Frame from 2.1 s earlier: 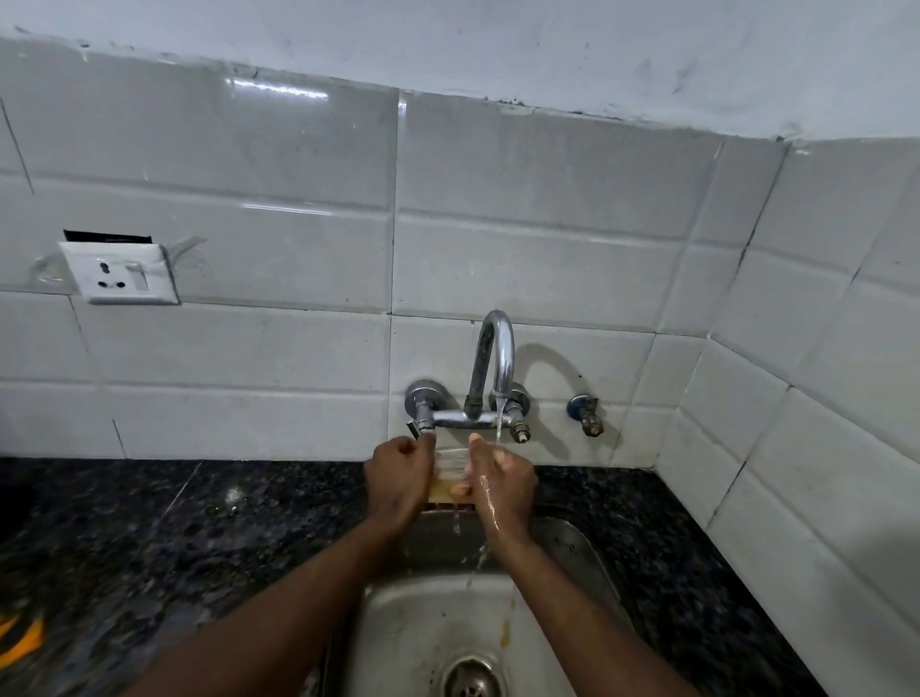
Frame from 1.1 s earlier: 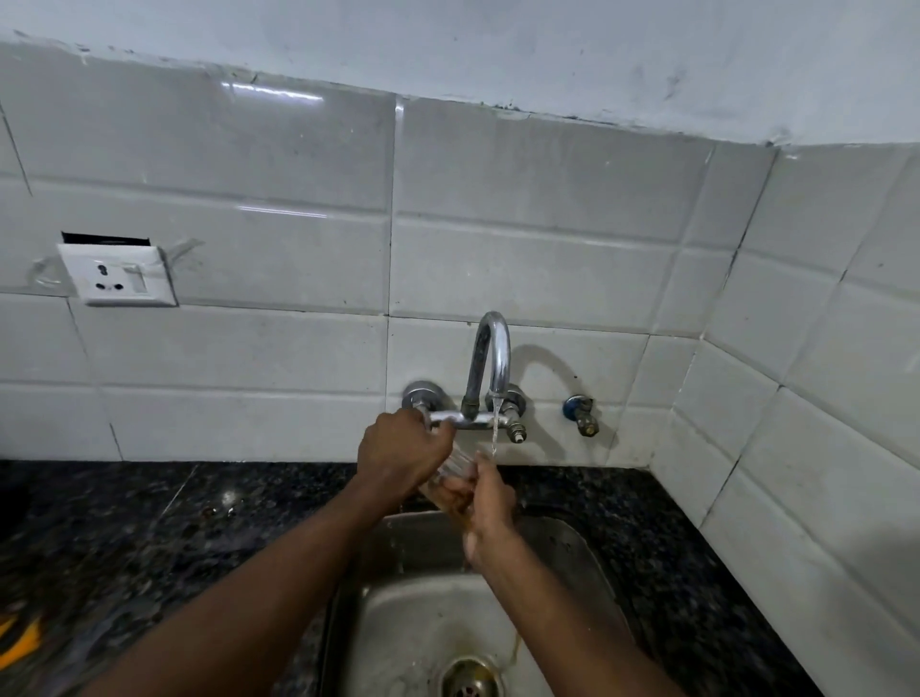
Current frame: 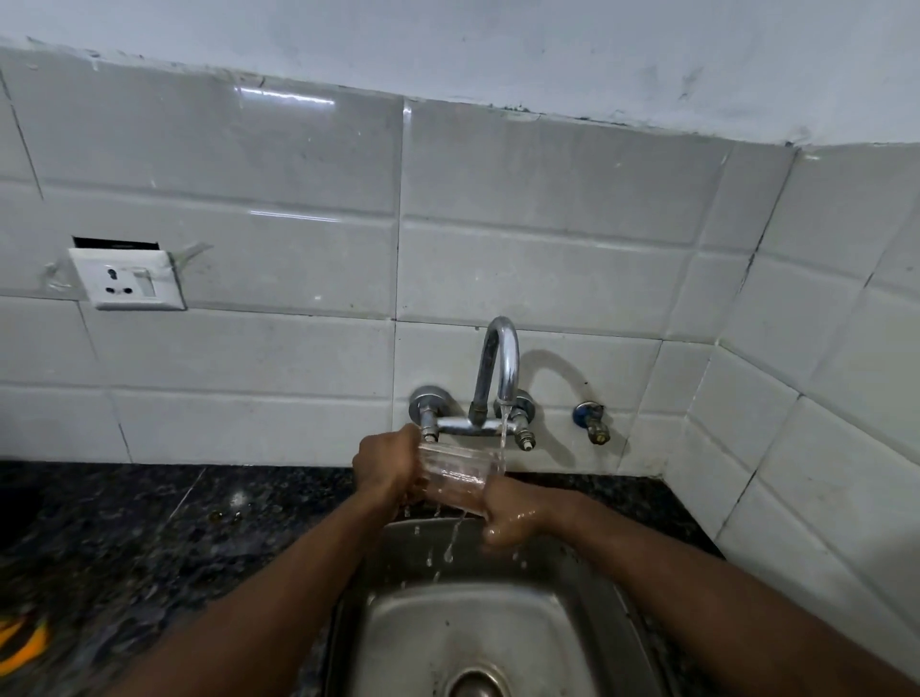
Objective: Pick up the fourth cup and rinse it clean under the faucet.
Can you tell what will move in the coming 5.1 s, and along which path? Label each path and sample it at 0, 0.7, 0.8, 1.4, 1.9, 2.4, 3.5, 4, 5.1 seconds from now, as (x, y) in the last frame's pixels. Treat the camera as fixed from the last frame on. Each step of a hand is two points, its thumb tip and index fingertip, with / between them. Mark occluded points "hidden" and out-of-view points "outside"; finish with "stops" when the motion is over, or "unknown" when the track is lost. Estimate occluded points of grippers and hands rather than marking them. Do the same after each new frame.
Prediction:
clear ribbed drinking glass: (457, 477) (483, 491) (490, 504) (490, 495) (496, 504) (492, 495) (483, 467) (472, 479) (501, 516)
left hand: (408, 427)/(417, 451) (483, 421)/(478, 435) (497, 438)/(490, 444) (487, 428)/(481, 455) (496, 447)/(493, 453) (500, 428)/(489, 456) (457, 443)/(459, 449) (458, 432)/(458, 447) (500, 406)/(494, 431)
right hand: (479, 527)/(444, 487) (463, 522)/(473, 465) (473, 533)/(479, 479) (475, 519)/(487, 460) (477, 530)/(480, 477) (474, 511)/(492, 459) (483, 439)/(499, 428) (477, 505)/(467, 451) (459, 512)/(492, 430)

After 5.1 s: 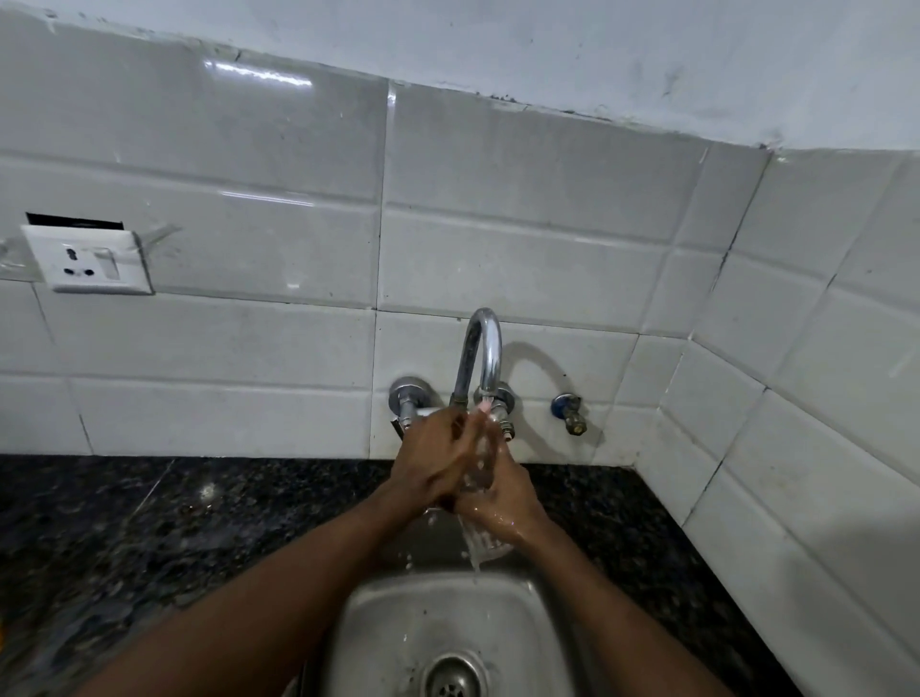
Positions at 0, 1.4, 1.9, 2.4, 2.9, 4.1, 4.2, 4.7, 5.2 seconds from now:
clear ribbed drinking glass: (482, 506) (465, 494) (430, 484) (437, 488) (437, 498) (454, 494) (467, 473) (474, 485) (480, 481)
left hand: (483, 398)/(475, 422) (452, 440)/(432, 455) (403, 442)/(413, 457) (408, 462)/(412, 478) (415, 452)/(421, 477) (417, 494)/(445, 519) (409, 504)/(424, 520) (392, 430)/(377, 423) (413, 441)/(404, 451)
right hand: (440, 503)/(473, 421) (493, 481)/(473, 491) (457, 518)/(423, 481) (456, 523)/(399, 486) (467, 532)/(410, 501) (443, 449)/(464, 478) (447, 447)/(467, 467) (444, 459)/(470, 471) (459, 453)/(484, 474)

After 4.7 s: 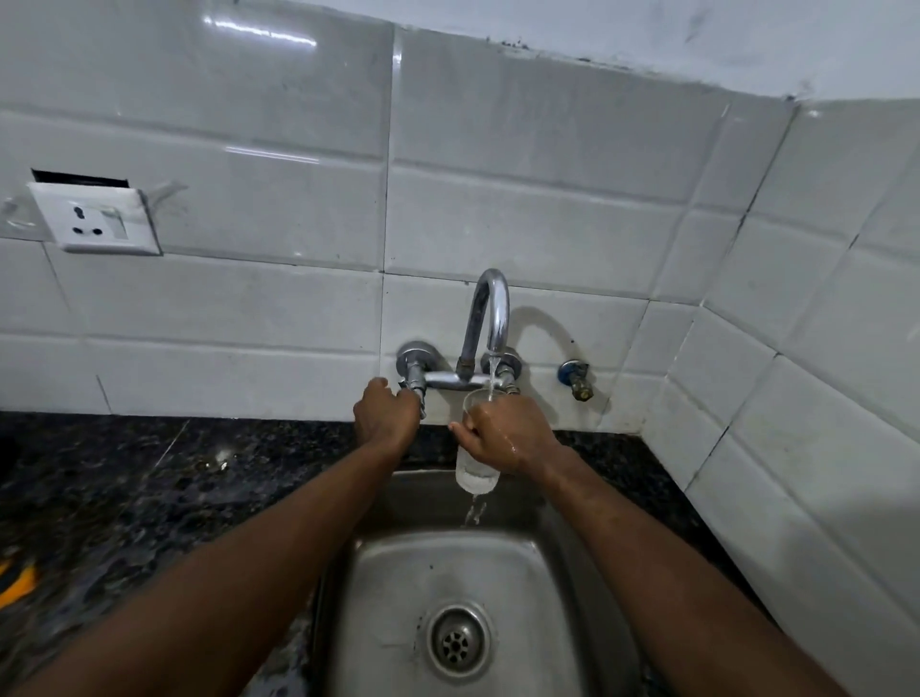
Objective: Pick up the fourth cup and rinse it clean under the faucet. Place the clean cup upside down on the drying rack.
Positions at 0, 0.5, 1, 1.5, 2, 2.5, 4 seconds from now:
clear ribbed drinking glass: (480, 444) (486, 439) (469, 438) (463, 444) (438, 451) (417, 438) outside
left hand: (400, 390)/(385, 385) (420, 401)/(411, 411) (455, 423)/(488, 440) (433, 386)/(426, 412) (464, 377)/(444, 375) (356, 429)/(361, 439) outside
right hand: (450, 418)/(476, 431) (466, 413)/(490, 433) (472, 394)/(487, 434) (476, 420)/(479, 435) (410, 471)/(429, 424) (388, 461)/(418, 417) outside

